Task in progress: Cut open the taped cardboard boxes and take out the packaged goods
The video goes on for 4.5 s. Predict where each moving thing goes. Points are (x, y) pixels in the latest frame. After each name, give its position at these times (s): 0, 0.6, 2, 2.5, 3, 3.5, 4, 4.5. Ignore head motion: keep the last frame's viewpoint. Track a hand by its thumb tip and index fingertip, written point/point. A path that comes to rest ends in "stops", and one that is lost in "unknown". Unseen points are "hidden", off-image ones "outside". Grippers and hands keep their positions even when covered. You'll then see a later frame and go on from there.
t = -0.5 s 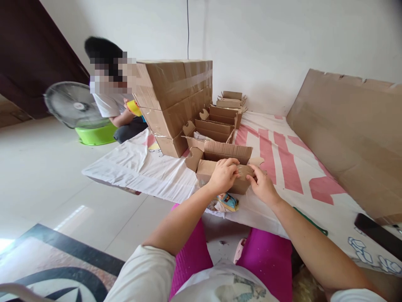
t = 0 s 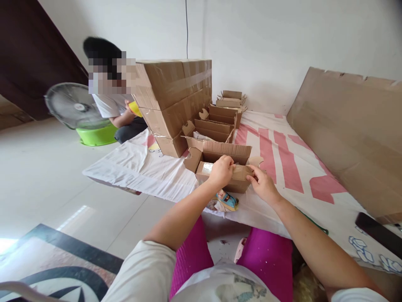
strip of clear packing tape: (237, 169) (236, 167) (228, 170) (227, 170) (227, 169) (232, 162) (230, 165) (248, 169)
left hand: (233, 166)/(233, 168) (234, 162)/(231, 164) (227, 180)/(226, 159) (227, 182)/(226, 161) (227, 180)/(227, 159) (228, 180)/(227, 159) (229, 180)/(227, 160) (230, 182)/(229, 163)
right hand: (248, 176)/(245, 167) (248, 175)/(244, 167) (235, 168)/(234, 169) (231, 175)/(229, 172) (231, 168)/(228, 165) (237, 160)/(236, 162) (230, 165)/(231, 163) (253, 160)/(253, 163)

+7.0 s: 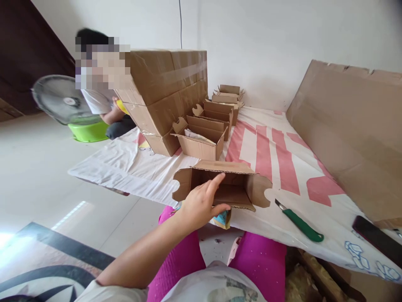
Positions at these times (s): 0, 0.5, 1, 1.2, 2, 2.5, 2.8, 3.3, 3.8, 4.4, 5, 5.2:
small open cardboard box: (222, 186) (224, 186) (225, 188) (224, 188) (226, 170) (204, 171) (190, 169) (192, 163) (193, 162) stops
blue and yellow printed packet: (221, 218) (221, 218) (221, 218) (221, 218) (215, 213) (207, 210) (207, 209) (205, 194) (200, 194) (194, 195) stops
left hand: (227, 205)/(222, 177) (210, 182)/(211, 178) (212, 180)/(205, 170) (210, 181)/(205, 170) (216, 196)/(222, 167) (178, 185)/(193, 182) (160, 178)/(175, 174) (181, 185)/(181, 171) (183, 185)/(192, 168) (205, 199)/(208, 195) (208, 221)/(210, 219) (163, 162)/(169, 164)

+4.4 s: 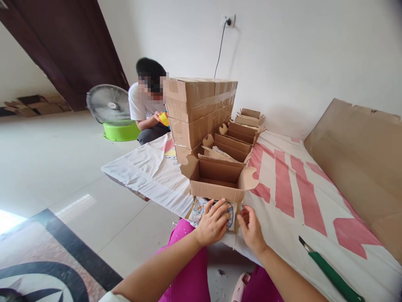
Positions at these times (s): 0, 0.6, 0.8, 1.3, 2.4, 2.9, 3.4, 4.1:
small open cardboard box: (226, 151) (226, 151) (226, 151) (221, 147) (217, 146) (218, 148) (217, 147) (229, 151)
left hand: (227, 221)/(231, 216) (239, 249)/(241, 248) (205, 178)/(208, 181) (205, 147)/(208, 147) (208, 146)/(211, 147) stops
right hand: (241, 214)/(243, 208) (240, 225)/(233, 223) (252, 214)/(246, 213) (223, 155)/(222, 151) (218, 142)/(217, 144) (213, 147)/(213, 148) (217, 151)/(219, 147) (221, 178)/(221, 175)

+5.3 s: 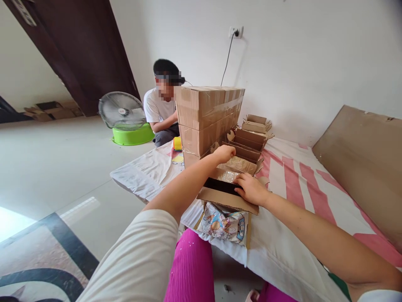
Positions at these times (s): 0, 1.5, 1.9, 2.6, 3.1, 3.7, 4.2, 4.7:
left hand: (230, 156)/(234, 156) (224, 160)/(226, 157) (225, 160)/(227, 158) (227, 168)/(226, 158) (234, 164)/(234, 158) (233, 162)/(236, 158) stops
right hand: (235, 189)/(233, 185) (236, 185)/(234, 179) stops

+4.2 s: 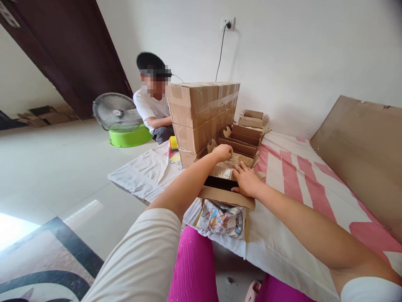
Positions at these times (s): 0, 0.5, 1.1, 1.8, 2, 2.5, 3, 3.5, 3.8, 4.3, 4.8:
green utility knife: hidden hidden hidden (277, 167) (230, 159) (221, 158) (226, 159) (230, 160) (233, 161) (261, 159) (260, 159)
left hand: (228, 155)/(232, 155) (228, 155)/(231, 155) (216, 154)/(220, 148) (218, 153)/(219, 150) stops

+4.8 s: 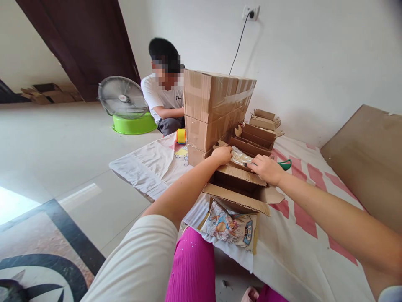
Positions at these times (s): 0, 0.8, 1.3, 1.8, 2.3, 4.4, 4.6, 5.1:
left hand: (232, 154)/(232, 151) (231, 155)/(231, 153) (232, 154)/(232, 152) (241, 161)/(243, 161) (240, 158)/(242, 159) (235, 148)/(232, 150) (243, 155)/(236, 151) (228, 155)/(229, 154)

